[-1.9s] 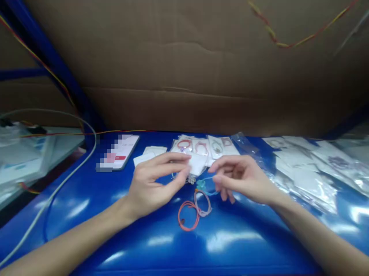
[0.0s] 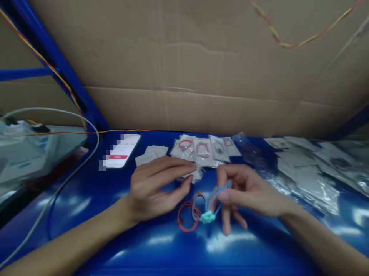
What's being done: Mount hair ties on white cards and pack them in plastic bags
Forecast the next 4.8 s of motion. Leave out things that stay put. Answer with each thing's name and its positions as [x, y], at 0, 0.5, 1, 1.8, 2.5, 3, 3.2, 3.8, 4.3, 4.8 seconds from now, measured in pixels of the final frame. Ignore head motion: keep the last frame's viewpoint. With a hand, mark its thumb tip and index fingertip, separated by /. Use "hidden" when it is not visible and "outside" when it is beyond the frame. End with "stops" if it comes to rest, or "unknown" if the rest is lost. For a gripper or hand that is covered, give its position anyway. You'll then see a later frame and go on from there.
blue hair tie with teal flower: [216, 202] [225, 192] [196, 217] [211, 206] [196, 170] [194, 171] [193, 172] [186, 169] [183, 169] [184, 165]
clear bag with white card: [193, 173] [193, 175] [206, 181] [194, 185] [188, 170] [186, 169] [186, 170] [185, 168] [186, 169] [186, 163]
left hand: [190, 175]/[199, 173] [193, 181]/[203, 175] [195, 195]/[208, 185] [199, 239]/[200, 165] [190, 160]/[191, 153] [191, 159]/[191, 153] [191, 160]/[190, 155] [189, 158]/[189, 153] [191, 160]/[190, 156] [190, 162]/[188, 156]
right hand: [218, 198]/[221, 196] [212, 203]/[212, 194] [220, 204]/[199, 201] [224, 198]/[209, 192] [209, 188]/[195, 171] [212, 190]/[199, 175] [210, 194]/[197, 176] [209, 194]/[196, 174] [209, 192]/[195, 172] [218, 164]/[223, 161]

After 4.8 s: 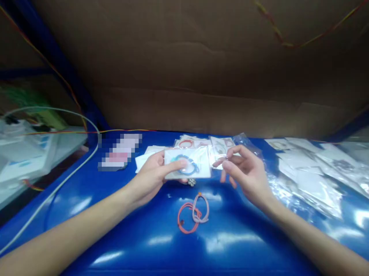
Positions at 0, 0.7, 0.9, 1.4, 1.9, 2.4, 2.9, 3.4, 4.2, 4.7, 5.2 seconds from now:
blue hair tie with teal flower: [186, 166] [190, 172] [188, 168] [187, 166] [191, 169] [193, 175] [190, 174] [189, 172] [202, 182] [200, 190] [202, 195]
clear bag with white card: [187, 163] [192, 169] [191, 166] [189, 163] [191, 167] [194, 171] [191, 170] [190, 168] [202, 177] [198, 187] [201, 192]
left hand: [192, 162]/[189, 156] [196, 170]/[190, 163] [195, 166]/[187, 162] [194, 164]/[185, 159] [192, 169]/[194, 157] [195, 173]/[197, 161] [198, 174]/[198, 164] [197, 171]/[195, 160] [203, 179]/[198, 171] [197, 169]/[197, 161] [198, 171]/[197, 165]
right hand: [220, 165]/[225, 162] [222, 161]/[236, 166] [220, 174]/[230, 180] [217, 163]/[218, 149] [220, 158]/[218, 161] [216, 160]/[214, 156] [219, 161]/[212, 156] [214, 167]/[209, 154] [211, 175]/[207, 153] [218, 169]/[209, 157] [220, 166]/[216, 164]

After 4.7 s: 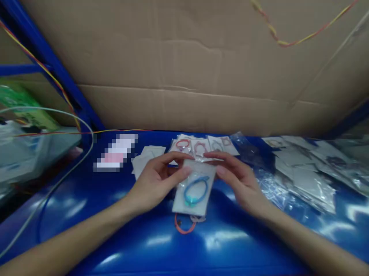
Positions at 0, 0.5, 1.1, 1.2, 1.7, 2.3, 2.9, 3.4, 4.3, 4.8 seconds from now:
blue hair tie with teal flower: [196, 191] [198, 195] [195, 188] [196, 185] [198, 186] [197, 188] [198, 186] [193, 178] [211, 145] [211, 145]
clear bag with white card: [194, 188] [197, 193] [194, 186] [195, 184] [197, 185] [196, 186] [198, 186] [193, 178] [210, 145] [210, 145]
left hand: [193, 169]/[193, 162] [194, 172]/[193, 166] [192, 168]/[186, 162] [193, 168]/[185, 163] [192, 168]/[179, 168] [193, 169]/[180, 166] [194, 169]/[182, 166] [187, 161]/[175, 162] [188, 176]/[191, 175] [187, 177]/[187, 156]
right hand: [214, 169]/[205, 157] [216, 166]/[212, 164] [213, 170]/[210, 174] [211, 173]/[209, 175] [206, 172]/[209, 174] [205, 172]/[203, 168] [205, 171]/[200, 169] [203, 180]/[199, 180] [220, 149]/[224, 148] [210, 169]/[209, 155]

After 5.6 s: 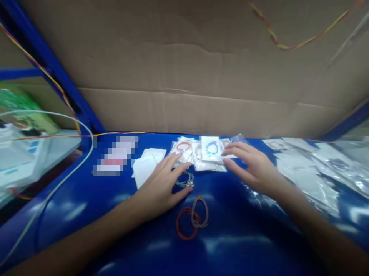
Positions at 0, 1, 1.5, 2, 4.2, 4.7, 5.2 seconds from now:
clear plastic bag: [259, 190] [259, 174] [258, 176] [259, 175] [156, 134] [149, 134] [146, 134]
left hand: [190, 188]/[192, 166] [189, 188]/[193, 183] [195, 187]/[199, 181] [197, 187]/[201, 183] [157, 133]/[155, 131] [151, 131]/[152, 131] [149, 131]/[150, 132]
right hand: [226, 163]/[224, 160] [249, 163]/[254, 166] [243, 160]/[250, 161] [245, 151]/[253, 160] [242, 180]/[258, 190] [161, 198]/[160, 196] [145, 181]/[144, 179]

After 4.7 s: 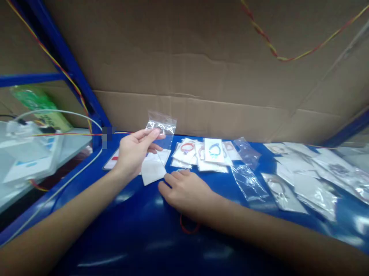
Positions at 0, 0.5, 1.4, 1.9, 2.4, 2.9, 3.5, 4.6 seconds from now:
clear plastic bag: [160, 133] [157, 133] [175, 166] [180, 183] [178, 190] [179, 193] [179, 200] [186, 194]
white card: [153, 169] [152, 165] [211, 154] [211, 153] [205, 163] [219, 153] [222, 155] [216, 161]
left hand: [161, 131]/[161, 131] [159, 131]/[159, 132] [183, 156]/[179, 148] [196, 167]/[191, 171] [198, 170]/[193, 174] [200, 175]/[197, 182] [203, 182]/[201, 183] [205, 189]/[207, 191]
right hand: [168, 192]/[166, 192] [154, 176]/[152, 175] [222, 155]/[220, 150] [223, 154]/[220, 150] [211, 170]/[215, 160] [218, 165]/[219, 149] [215, 164]/[214, 168] [211, 168]/[207, 170]

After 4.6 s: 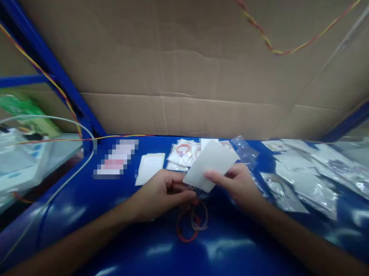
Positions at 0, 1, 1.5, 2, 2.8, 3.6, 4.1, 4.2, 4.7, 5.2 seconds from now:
clear plastic bag: [179, 202] [189, 197] [191, 189] [193, 181] [179, 198] [172, 182] [169, 186] [171, 188] [170, 205] [180, 205]
white card: [210, 165] [208, 162] [200, 165] [196, 177] [179, 199] [173, 185] [169, 189] [171, 191] [170, 207] [180, 208]
pale pink hair tie with orange bead: [199, 215] [199, 215] [199, 215] [199, 215] [199, 215] [199, 215] [197, 215] [194, 204] [198, 180] [203, 189]
left hand: [199, 197]/[202, 198] [200, 185]/[202, 186] [195, 176]/[196, 174] [197, 180]/[201, 180] [193, 171]/[194, 167] [171, 155]/[171, 156] [174, 157]/[174, 157] [178, 159]/[178, 157] [190, 170]/[175, 166] [197, 186]/[187, 172]
right hand: [205, 173]/[202, 175] [215, 162]/[211, 180] [206, 169]/[204, 183] [214, 164]/[213, 156] [199, 194]/[194, 175] [204, 201]/[201, 199] [206, 212]/[200, 209] [206, 209]/[201, 205] [209, 187]/[209, 174] [204, 182]/[194, 179]

